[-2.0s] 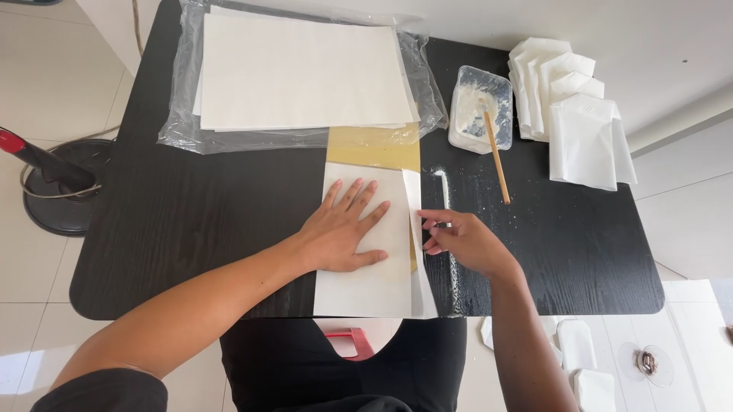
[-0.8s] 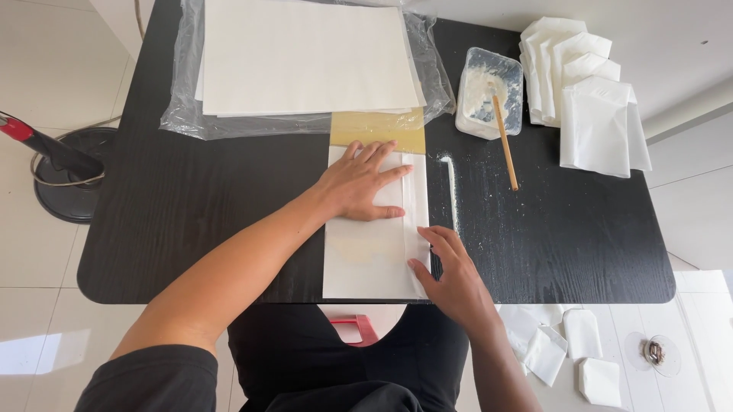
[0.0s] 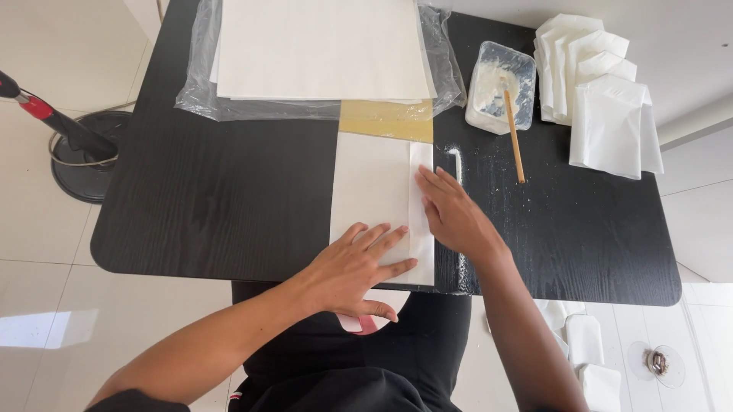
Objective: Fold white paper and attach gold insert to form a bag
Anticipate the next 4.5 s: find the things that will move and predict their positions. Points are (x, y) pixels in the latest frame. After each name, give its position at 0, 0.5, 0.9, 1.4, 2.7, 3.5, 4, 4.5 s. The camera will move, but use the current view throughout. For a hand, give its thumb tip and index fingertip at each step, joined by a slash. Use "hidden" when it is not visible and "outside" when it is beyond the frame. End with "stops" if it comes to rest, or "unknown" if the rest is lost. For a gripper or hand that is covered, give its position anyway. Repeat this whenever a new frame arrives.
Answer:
folded white paper bag: (383, 209) (379, 206) (377, 207) (375, 202) (372, 224) (373, 224) (378, 222) (378, 221)
gold insert board: (386, 120) (386, 120) (386, 120) (386, 120) (371, 152) (371, 151) (385, 146) (383, 138)
left hand: (399, 323)/(413, 265) (396, 328)/(410, 269) (400, 329)/(409, 269) (385, 288)/(383, 234) (363, 298)/(355, 251) (359, 297)/(355, 249) (367, 304)/(363, 252) (364, 294)/(363, 254)
right hand: (428, 201)/(414, 178) (422, 180)/(411, 159) (417, 175)/(406, 149) (406, 209)/(397, 184) (372, 302)/(393, 251) (377, 293)/(385, 262) (389, 299)/(384, 276) (399, 284)/(396, 257)

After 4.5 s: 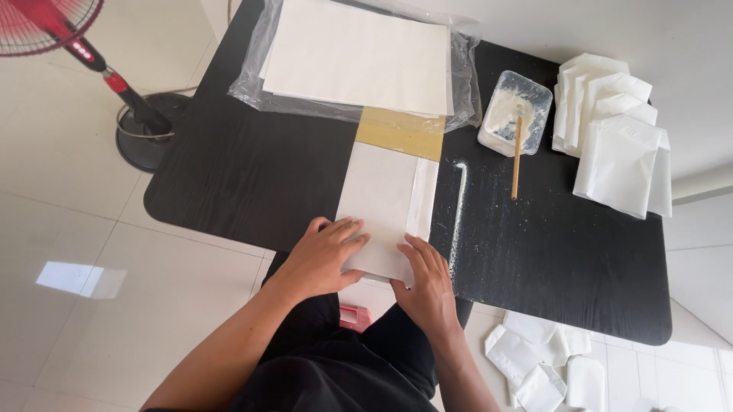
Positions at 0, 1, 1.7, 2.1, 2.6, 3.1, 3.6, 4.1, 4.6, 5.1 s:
folded white paper bag: (387, 213) (385, 218) (386, 220) (392, 221) (394, 218) (388, 221) (388, 226) (383, 231) (382, 225) (382, 232)
left hand: (363, 276)/(369, 241) (362, 236)/(369, 221) (365, 233)/(375, 228) (371, 236)/(388, 215) (378, 256)/(387, 224) (376, 290)/(380, 233) (363, 313)/(379, 244) (358, 287)/(367, 283) (360, 279)/(366, 275) (351, 287)/(360, 284)
right hand: (398, 274)/(399, 249) (390, 250)/(409, 227) (399, 251)/(407, 231) (399, 245)/(399, 226) (395, 231)/(397, 210) (398, 264)/(402, 240) (367, 310)/(398, 248) (393, 300)/(381, 285) (390, 283)/(388, 274) (391, 295)/(391, 285)

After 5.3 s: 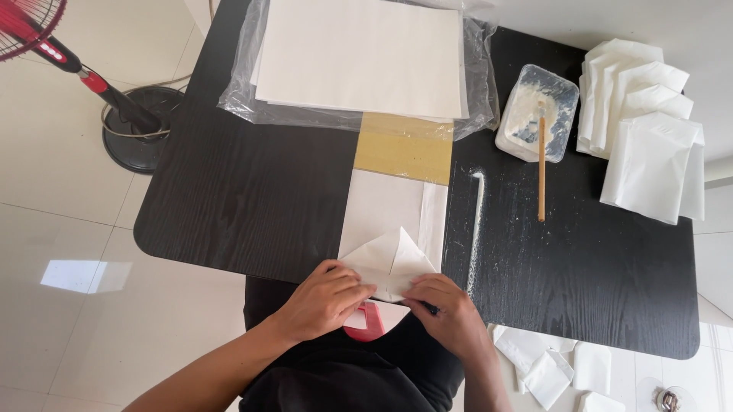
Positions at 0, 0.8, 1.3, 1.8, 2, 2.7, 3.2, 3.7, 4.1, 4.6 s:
folded white paper bag: (394, 235) (400, 228) (400, 228) (395, 228) (394, 228) (394, 225) (396, 216) (413, 186) (418, 192) (419, 194)
gold insert board: (403, 149) (403, 149) (403, 149) (403, 149) (403, 149) (403, 149) (415, 138) (425, 123) (427, 117) (427, 117)
wooden glue brush: (542, 166) (542, 166) (542, 166) (542, 166) (542, 166) (542, 166) (542, 166) (607, 121) (611, 146) (629, 139)
left hand: (367, 296)/(374, 289) (387, 253)/(374, 231) (382, 246)/(381, 242) (377, 263)/(378, 265) (371, 268)/(385, 265) (389, 273)/(377, 268) (388, 250)/(387, 248) (408, 217)/(401, 212) (412, 213)/(408, 207) (406, 201)/(398, 197)
right hand: (405, 301)/(404, 298) (399, 262)/(424, 240) (414, 250)/(414, 242) (409, 270)/(401, 265) (409, 273)/(395, 265) (395, 278)/(407, 249) (542, 230)/(571, 212) (594, 117)/(590, 110) (596, 140)/(585, 140) (625, 133)/(610, 132)

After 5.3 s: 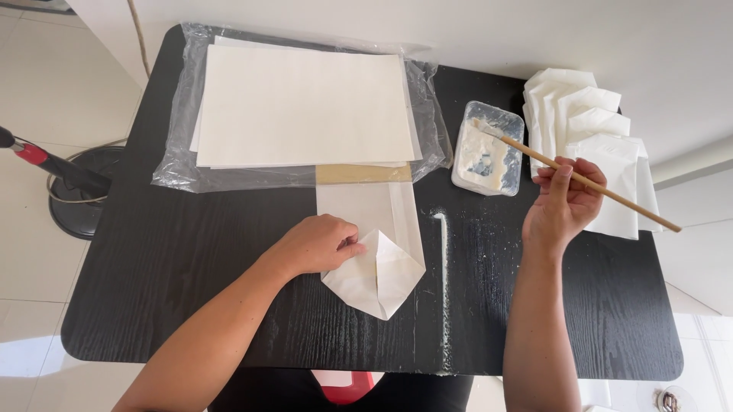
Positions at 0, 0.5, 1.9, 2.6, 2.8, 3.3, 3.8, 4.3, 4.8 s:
wooden glue brush: (573, 175) (491, 191) (502, 195) (508, 190) (487, 199) (467, 216) (530, 214) (484, 217) (489, 210)
left hand: (361, 249)/(339, 256) (353, 246)/(347, 255) (352, 248)/(347, 248) (351, 247)/(347, 246) (351, 245)/(347, 245) (352, 244)/(344, 247) (354, 241)/(346, 240) (357, 242)/(351, 242) (355, 244)/(346, 246)
right hand: (568, 165)/(576, 164) (470, 201)/(459, 201) (473, 203)/(461, 202) (473, 204)/(460, 199) (442, 218)/(436, 207) (414, 228)/(421, 221) (469, 220)/(460, 208) (432, 220)/(427, 219) (438, 220)/(433, 220)

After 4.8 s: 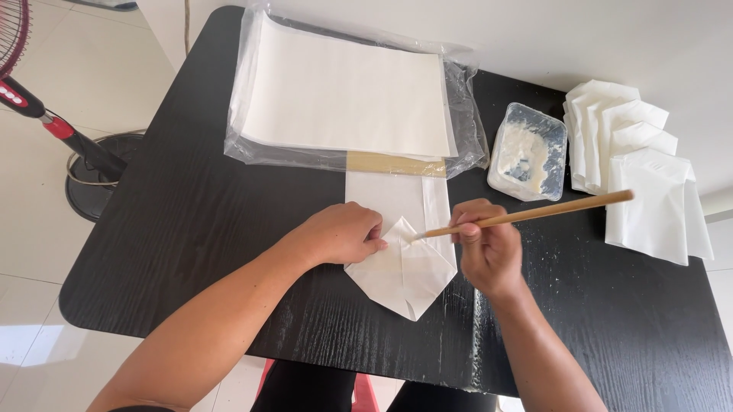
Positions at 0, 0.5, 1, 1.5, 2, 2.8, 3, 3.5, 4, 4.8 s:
wooden glue brush: (521, 216) (545, 210) (533, 205) (518, 201) (517, 209) (523, 205) (518, 204) (525, 205) (525, 210) (565, 209)
left hand: (378, 244)/(368, 245) (376, 242)/(355, 242) (376, 248)/(356, 246) (373, 254)/(351, 252) (373, 257)/(351, 251) stops
right hand: (468, 223)/(461, 223) (499, 215)/(486, 214) (497, 206)/(485, 208) (495, 200)/(481, 200) (484, 210)/(470, 206) (491, 208)/(478, 205) (484, 209)/(472, 206) (488, 211)/(476, 208) (493, 213)/(480, 208) (521, 209)/(509, 200)

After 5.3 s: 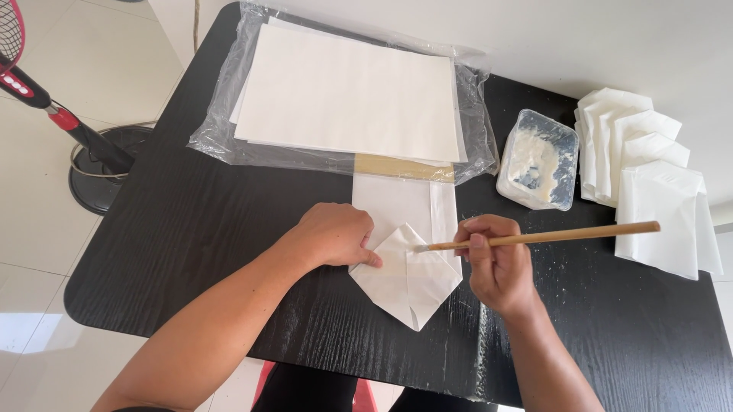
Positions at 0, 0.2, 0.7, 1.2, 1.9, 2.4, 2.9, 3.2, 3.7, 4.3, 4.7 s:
wooden glue brush: (535, 237) (520, 232) (554, 222) (520, 236) (525, 243) (537, 250) (537, 241) (581, 228) (544, 223) (520, 234) (522, 231)
right hand: (479, 233)/(470, 227) (468, 234)/(460, 226) (510, 221)/(497, 212) (468, 234)/(458, 227) (470, 237)/(460, 230) (483, 240)/(469, 230) (485, 235)/(470, 231) (519, 238)/(505, 230) (484, 232)/(481, 228) (467, 231)/(462, 226) (472, 226)/(463, 222)

